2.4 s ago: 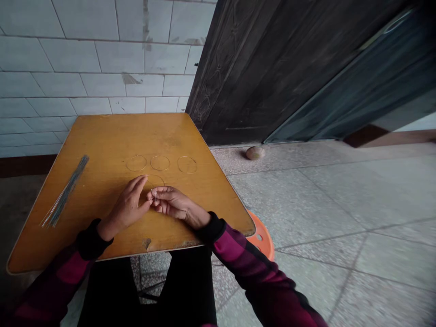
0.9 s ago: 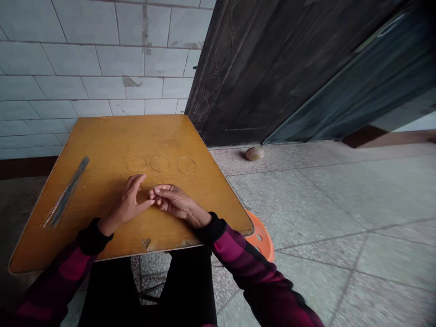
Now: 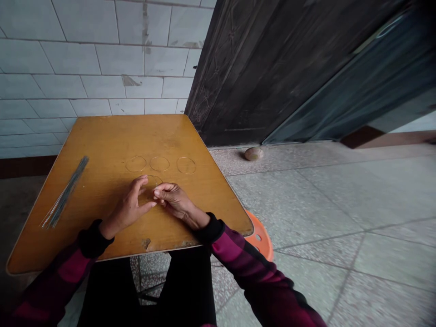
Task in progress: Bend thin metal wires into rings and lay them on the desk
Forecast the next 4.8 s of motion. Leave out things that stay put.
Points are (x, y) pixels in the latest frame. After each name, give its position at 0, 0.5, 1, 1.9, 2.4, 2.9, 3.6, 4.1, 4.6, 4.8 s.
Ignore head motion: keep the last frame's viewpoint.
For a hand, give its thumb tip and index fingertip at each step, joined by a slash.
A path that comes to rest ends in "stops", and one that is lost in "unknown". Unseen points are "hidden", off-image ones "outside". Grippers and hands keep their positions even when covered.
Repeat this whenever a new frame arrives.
thin metal wire ring: (149, 189) (159, 193) (177, 188) stops
left hand: (152, 202)/(149, 180) (148, 196)/(147, 187) (148, 198)/(149, 189) (143, 191)/(143, 183) (75, 182)/(73, 177) (71, 189)/(73, 192) (70, 191)/(70, 189) unknown
right hand: (155, 193)/(156, 193) (166, 185)/(169, 191) (184, 180)/(186, 181) (186, 199)/(182, 199) (181, 197)/(182, 195) (182, 196)/(183, 196) (181, 199)/(181, 199) stops

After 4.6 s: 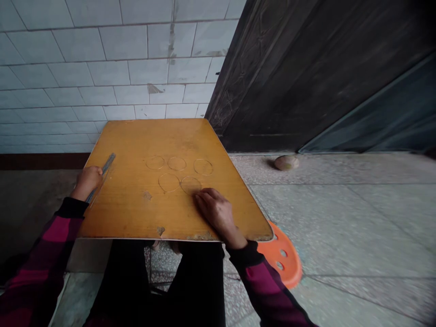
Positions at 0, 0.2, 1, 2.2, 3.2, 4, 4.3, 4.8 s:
thin metal wire ring: hidden hidden hidden (170, 159) (175, 166) (164, 183) (164, 184) (165, 187)
right hand: (197, 196)/(196, 197) (197, 196)/(197, 197) (197, 196)/(196, 197) (185, 161)/(187, 161) (201, 157)/(198, 163) (184, 164)/(182, 176) (175, 171)/(177, 181) (171, 180)/(178, 190)

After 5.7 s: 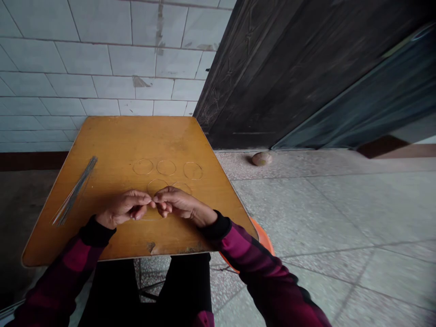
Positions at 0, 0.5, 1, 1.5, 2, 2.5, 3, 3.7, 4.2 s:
thin metal wire ring: (151, 206) (150, 205) (150, 201) (152, 185) (151, 191) (151, 191) (150, 186) (141, 182) (160, 206)
left hand: (149, 199)/(153, 208) (148, 201)/(149, 207) (147, 198)/(148, 203) (142, 183)/(140, 184) (145, 185)/(143, 186) (144, 188)/(142, 190) (140, 183)/(136, 187) (133, 180)/(129, 185) (146, 193)/(141, 197)
right hand: (153, 200)/(156, 206) (152, 198)/(154, 206) (154, 194)/(153, 202) (156, 184)/(152, 176) (143, 205)/(145, 173) (147, 201)/(145, 177) (147, 203)/(157, 164) (157, 202)/(152, 171) (177, 222)/(145, 185)

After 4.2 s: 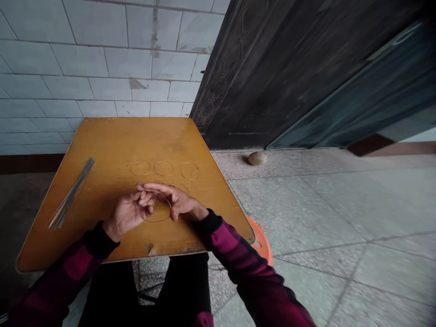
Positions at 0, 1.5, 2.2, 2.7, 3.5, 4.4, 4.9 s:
thin metal wire ring: (157, 206) (153, 192) (152, 193) (153, 194) (148, 184) (151, 194) (153, 202)
left hand: (143, 194)/(139, 197) (141, 185)/(140, 189) (139, 183)/(141, 187) (140, 187)/(139, 190) (135, 186)/(133, 189) (136, 189)/(134, 191) (142, 193)/(139, 197)
right hand: (174, 222)/(141, 186) (148, 211)/(147, 172) (149, 211)/(145, 174) (149, 213)/(146, 175) (161, 180)/(156, 178) (163, 185)/(162, 195) (166, 188)/(160, 193)

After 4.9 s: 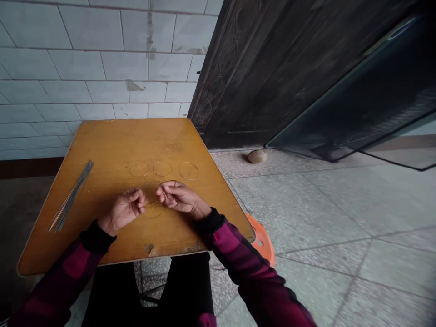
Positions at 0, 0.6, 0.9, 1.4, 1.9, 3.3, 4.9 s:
thin metal wire ring: (153, 203) (149, 189) (149, 194) (150, 196) (151, 195) (127, 191) (127, 191)
left hand: (141, 194)/(138, 197) (137, 188)/(135, 190) (140, 188)/(138, 190) (142, 188)/(141, 189) (140, 186)/(141, 188) (113, 183)/(116, 183) (90, 184)/(87, 184)
right hand: (164, 188)/(158, 193) (163, 193)/(154, 176) (149, 222)/(146, 174) (145, 214)/(143, 179) (145, 213)/(144, 177) (170, 178)/(176, 155) (158, 286)/(150, 276)

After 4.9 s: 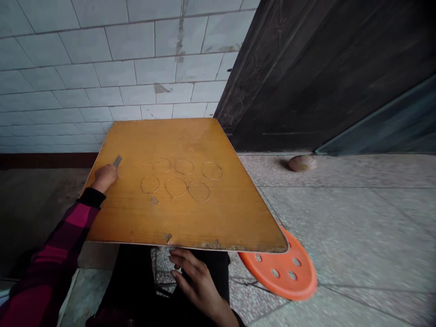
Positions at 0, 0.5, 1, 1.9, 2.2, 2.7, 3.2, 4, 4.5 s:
thin metal wire: hidden (110, 194) (167, 197) (196, 187) (192, 183) (180, 193) (177, 196) (174, 202) (174, 203)
left hand: (118, 176)/(116, 176) (119, 176)/(119, 177) (152, 173)/(150, 170) (157, 170)/(157, 171) (152, 168)/(155, 174) (149, 167)/(155, 179) (152, 167)/(153, 187) (169, 190)/(166, 203) (171, 193)/(165, 204)
right hand: (175, 272)/(168, 261) (174, 273)/(168, 261) (190, 218)/(183, 207) (191, 189)/(186, 185) (212, 180)/(204, 179) (213, 163)/(208, 178) (200, 173)/(193, 180) (181, 190)/(185, 201) (178, 193)/(186, 204)

